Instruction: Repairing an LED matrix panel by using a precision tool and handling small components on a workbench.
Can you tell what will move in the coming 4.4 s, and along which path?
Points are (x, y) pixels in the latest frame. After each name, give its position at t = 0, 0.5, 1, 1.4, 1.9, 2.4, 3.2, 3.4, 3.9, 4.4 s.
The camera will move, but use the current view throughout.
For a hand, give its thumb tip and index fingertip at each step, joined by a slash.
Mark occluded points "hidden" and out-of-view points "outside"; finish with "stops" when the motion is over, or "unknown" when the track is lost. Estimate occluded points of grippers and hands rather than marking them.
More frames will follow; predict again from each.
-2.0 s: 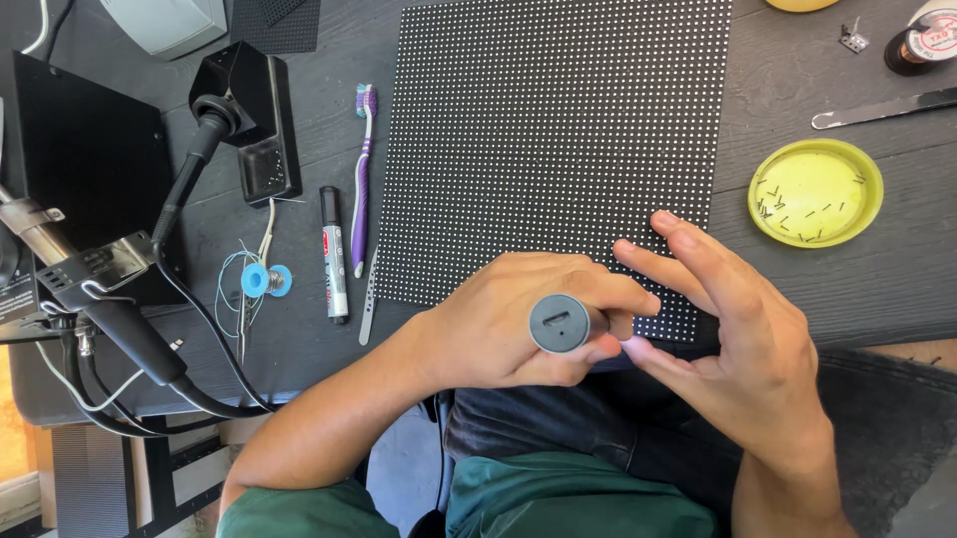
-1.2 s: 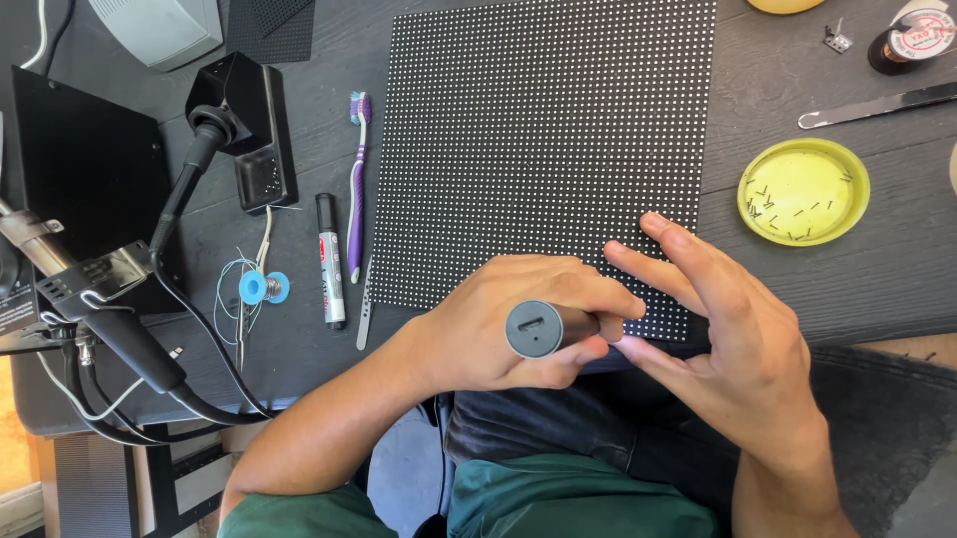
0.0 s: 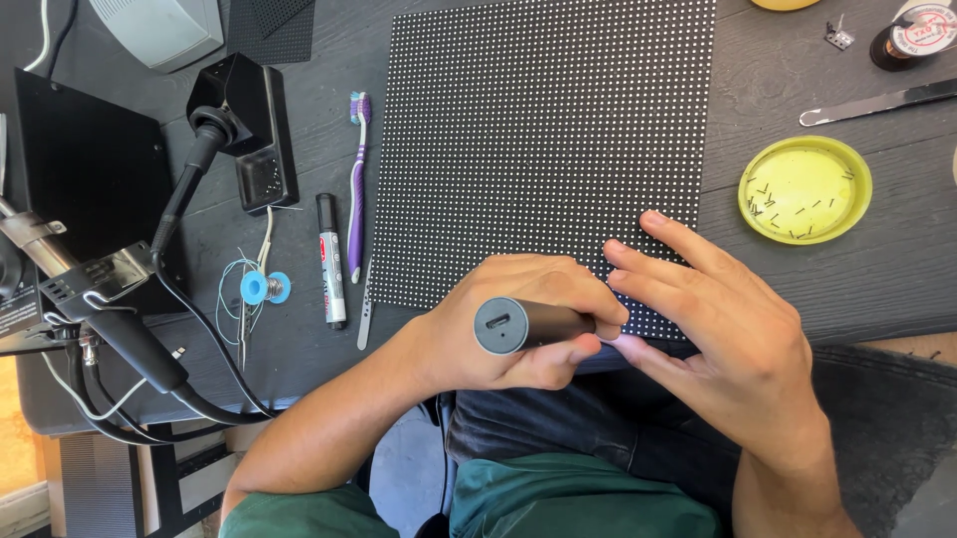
dark grey electric screwdriver: (537, 324) (531, 331) (524, 334) (512, 327) (475, 237) (494, 237) (555, 255) (555, 253) (549, 252) (545, 259)
left hand: (597, 343)/(615, 326) (593, 345)/(611, 329) (589, 348)/(608, 331) (580, 346)/(602, 324) (549, 273)/(587, 259) (563, 275)/(590, 241) (611, 291)/(657, 220) (608, 290)/(654, 219) (599, 294)/(631, 239) (600, 298)/(631, 247)
right hand: (615, 326)/(618, 280) (612, 327)/(619, 283) (612, 328)/(617, 287) (609, 330)/(616, 284) (600, 325)/(626, 255) (601, 331)/(661, 244) (602, 327)/(683, 236) stops

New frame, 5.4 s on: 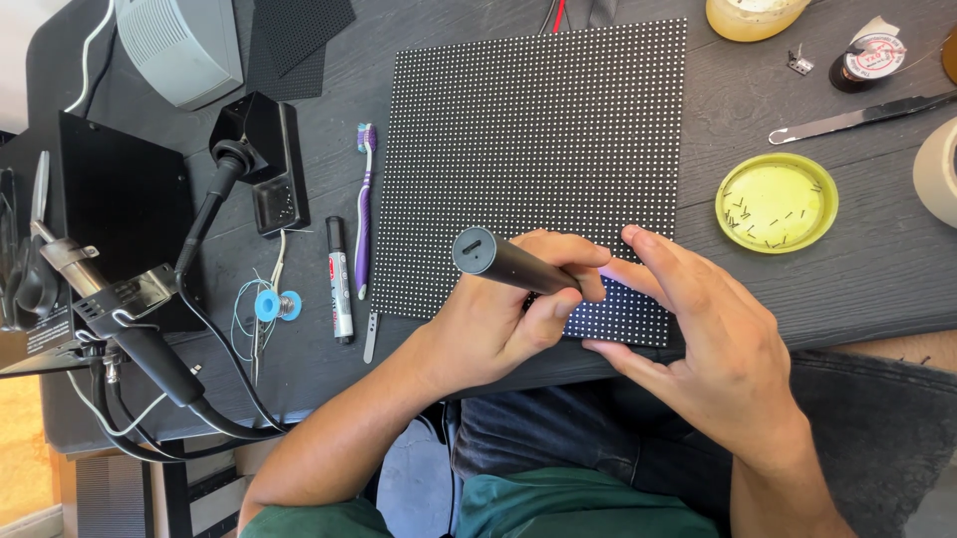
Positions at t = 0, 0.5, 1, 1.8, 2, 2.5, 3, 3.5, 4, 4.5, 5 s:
dark grey electric screwdriver: (517, 266) (511, 265) (508, 273) (460, 211) (468, 212) (479, 218) (527, 220) (580, 181) (545, 178) (540, 198) (526, 195)
left hand: (567, 299)/(601, 260) (565, 301)/(600, 261) (566, 305)/(601, 265) (522, 241)/(550, 207) (526, 242)/(554, 210) (535, 246)/(563, 209) (576, 260)/(594, 248) (606, 248)/(612, 244) (591, 232)/(604, 235) (583, 237)/(600, 231) (572, 238)/(587, 240)
right hand: (589, 339)/(648, 239) (589, 338)/(648, 239) (588, 339)/(646, 243) (582, 347)/(657, 239) (582, 347)/(659, 235) (583, 349)/(659, 241) (588, 363)/(664, 250) (590, 370)/(659, 262) (586, 349)/(656, 242) (580, 341)/(648, 221) (577, 345)/(644, 224)

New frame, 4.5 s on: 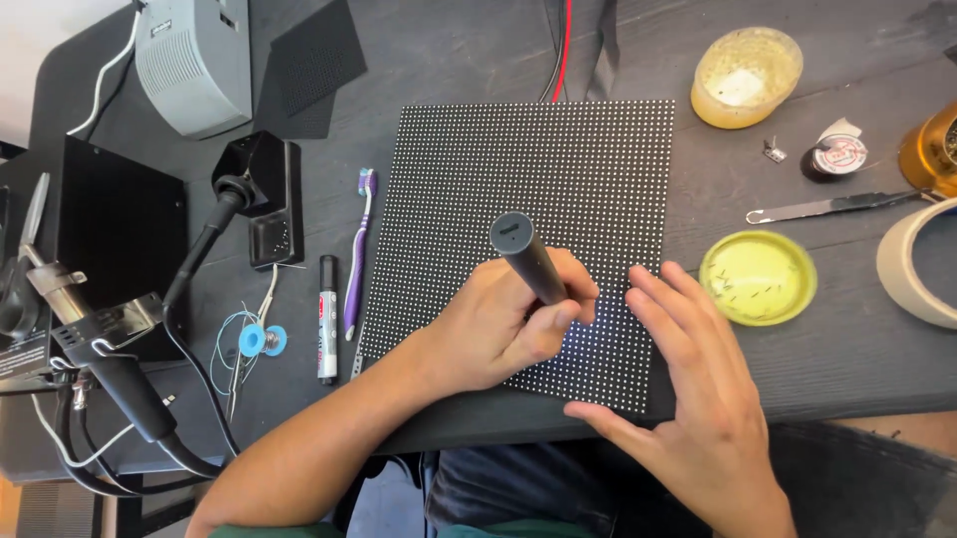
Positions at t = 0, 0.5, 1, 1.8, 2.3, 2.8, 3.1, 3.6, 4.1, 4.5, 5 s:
dark grey electric screwdriver: (534, 266) (521, 263) (511, 264) (499, 261) (471, 238) (472, 244) (486, 269) (499, 267) (504, 251) (500, 257) (491, 259)
left hand: (573, 309)/(589, 299) (563, 309)/(577, 307) (559, 310)/(575, 304) (549, 308)/(574, 296) (529, 271)/(557, 258) (533, 268)/(561, 256) (546, 293)/(568, 266) (553, 291)/(575, 275) (557, 281)/(575, 274) stops
right hand: (565, 403)/(635, 295) (562, 406)/(631, 295) (561, 408)/(630, 298) (563, 404)/(618, 302) (564, 405)/(625, 303) (565, 408)/(628, 301) (564, 406)/(631, 300) (565, 404)/(634, 304) (565, 404)/(633, 308) (566, 401)/(627, 310) (577, 393)/(619, 309)

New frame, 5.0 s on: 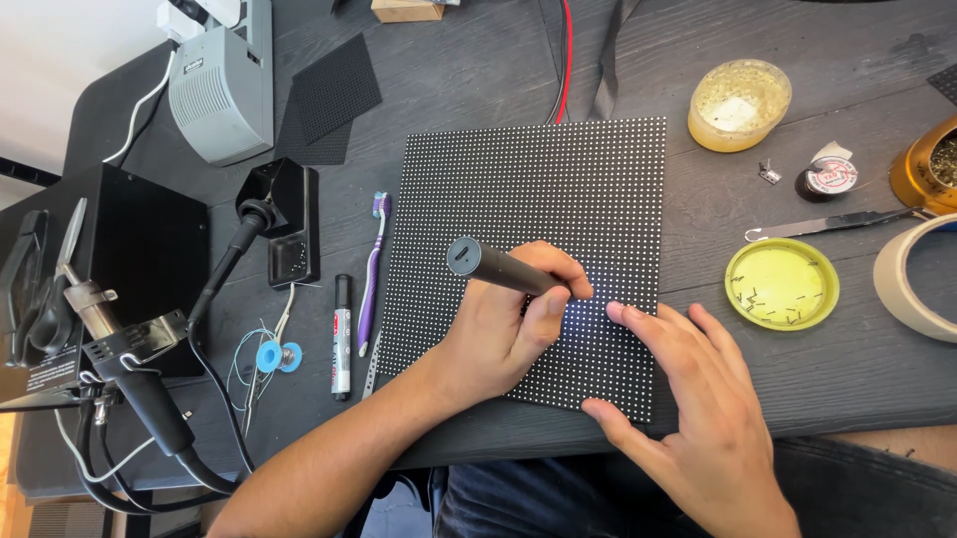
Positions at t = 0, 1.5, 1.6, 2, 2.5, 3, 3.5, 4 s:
dark grey electric screwdriver: (505, 269) (504, 285) (503, 282) (501, 284) (463, 237) (471, 237) (495, 242) (519, 210)
left hand: (560, 291)/(581, 287) (560, 304)/(580, 289) (557, 302)/(579, 289) (558, 303)/(579, 289) (519, 255)/(546, 242) (527, 251)/(555, 237) (553, 257)/(573, 246) (564, 246)/(590, 224)
right hand: (588, 400)/(626, 317) (585, 401)/(603, 361) (587, 400)/(605, 364) stops

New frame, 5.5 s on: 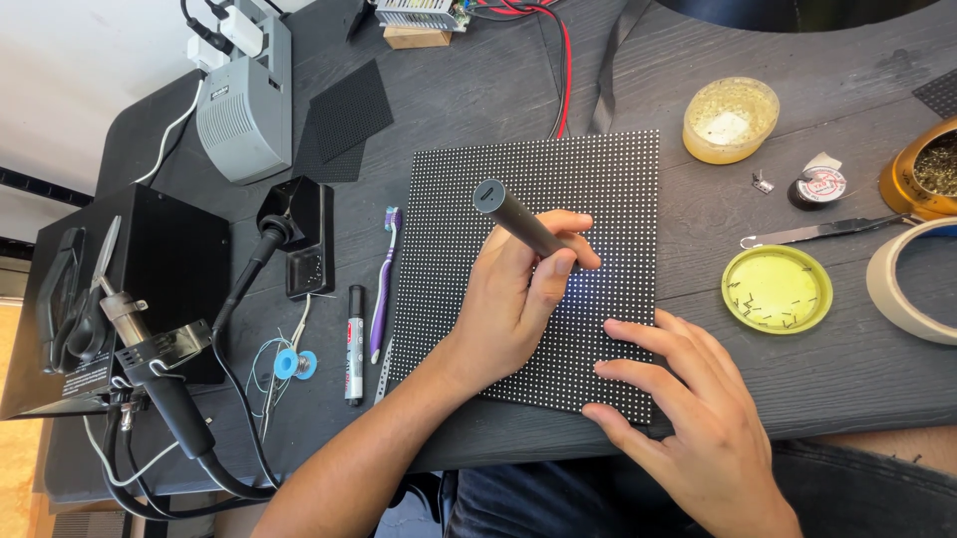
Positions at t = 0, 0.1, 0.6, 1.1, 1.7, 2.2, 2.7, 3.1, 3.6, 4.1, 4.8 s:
dark grey electric screwdriver: (523, 224) (523, 224) (521, 233) (511, 227) (489, 209) (488, 296) (522, 367) (537, 367) (543, 386) (558, 386) (561, 403)
left hand: (563, 258)/(587, 227) (562, 256)/(586, 225) (562, 259)/(586, 228) (557, 256)/(577, 229) (534, 239)/(556, 213) (544, 329)/(585, 339) (581, 396)/(603, 388) (591, 399)/(604, 397) (595, 409)/(605, 401) (599, 406)/(607, 401) (605, 411)/(605, 400)
right hand: (589, 403)/(604, 370) (589, 405)/(604, 368) (591, 400)/(605, 367) (592, 403)/(608, 366) (592, 403)/(604, 364) (581, 416)/(615, 338) (590, 405)/(620, 325) (595, 403)/(622, 323) (589, 409)/(633, 319) (596, 410)/(645, 319) (594, 406)/(629, 325)

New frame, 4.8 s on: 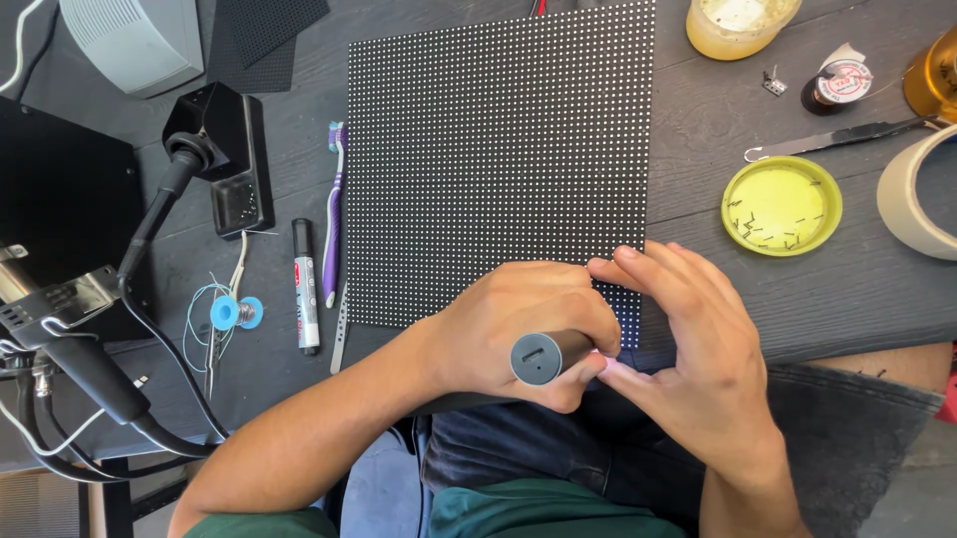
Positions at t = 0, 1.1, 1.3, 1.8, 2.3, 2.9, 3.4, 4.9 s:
dark grey electric screwdriver: (553, 354) (548, 355) (547, 362) (543, 363) (535, 365) (505, 282) (496, 251) (543, 327)
left hand: (607, 363)/(605, 348) (607, 362)/(608, 355) (603, 364)/(607, 352) (603, 363)/(607, 352) (600, 360)/(604, 351) (581, 325)/(597, 313) (574, 289)/(594, 282) (610, 334)/(616, 313)
right hand: (584, 351)/(629, 259) (583, 352)/(622, 263) (578, 355)/(623, 261) (581, 354)/(619, 265) (583, 350)/(615, 267) (583, 339)/(612, 269) (581, 341)/(630, 263) (588, 347)/(624, 264)

